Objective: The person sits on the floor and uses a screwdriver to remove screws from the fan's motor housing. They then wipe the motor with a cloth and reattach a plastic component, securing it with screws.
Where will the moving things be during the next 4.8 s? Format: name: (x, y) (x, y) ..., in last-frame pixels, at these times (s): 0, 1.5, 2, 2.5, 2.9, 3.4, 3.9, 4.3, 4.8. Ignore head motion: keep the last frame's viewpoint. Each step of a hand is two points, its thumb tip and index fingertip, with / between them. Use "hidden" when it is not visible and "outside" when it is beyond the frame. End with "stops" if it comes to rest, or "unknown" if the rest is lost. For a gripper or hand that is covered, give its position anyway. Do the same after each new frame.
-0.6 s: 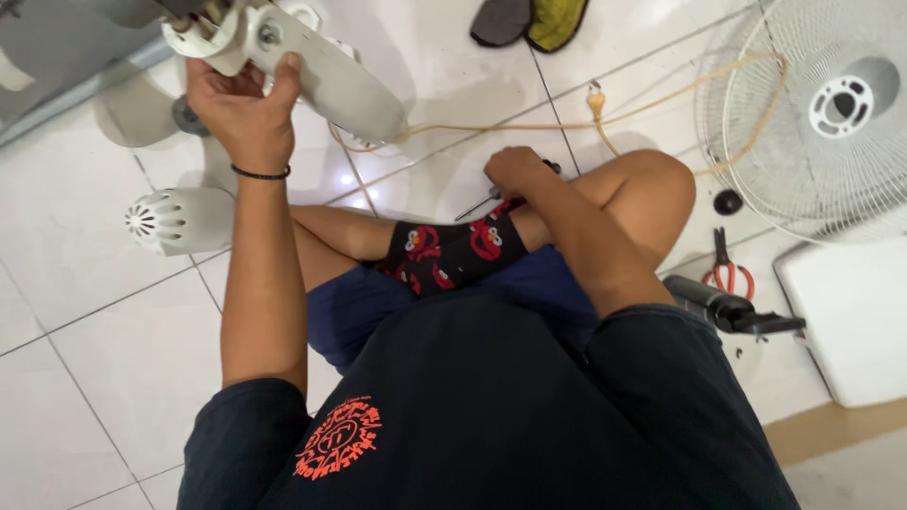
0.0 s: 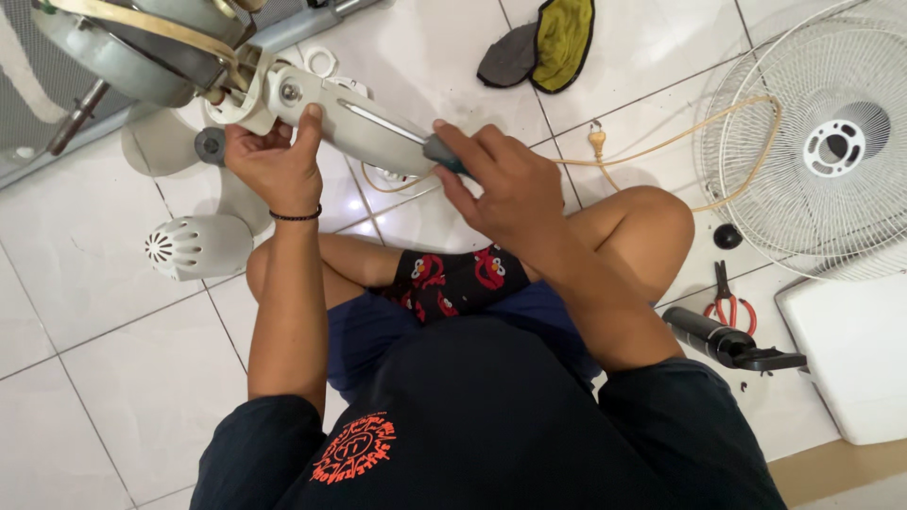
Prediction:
green-handled screwdriver: (422, 143) (426, 134) (434, 134) (437, 131) (435, 129) (433, 125) (438, 123) (435, 126) (442, 132)
fan motor with white stand column: (269, 88) (315, 83) (323, 87) (326, 84) (325, 84) (322, 83) (322, 81) (314, 79) (324, 82)
left hand: (311, 106)/(267, 93) (358, 108)/(314, 79) (366, 110)/(320, 82) stops
right hand: (439, 167)/(436, 119) (466, 156)/(438, 129) (451, 177)/(484, 131) (455, 173)/(485, 122) (453, 174)/(481, 119) (445, 143)/(480, 136) (451, 158)/(490, 116) (453, 147)/(485, 143) (452, 173)/(488, 132)

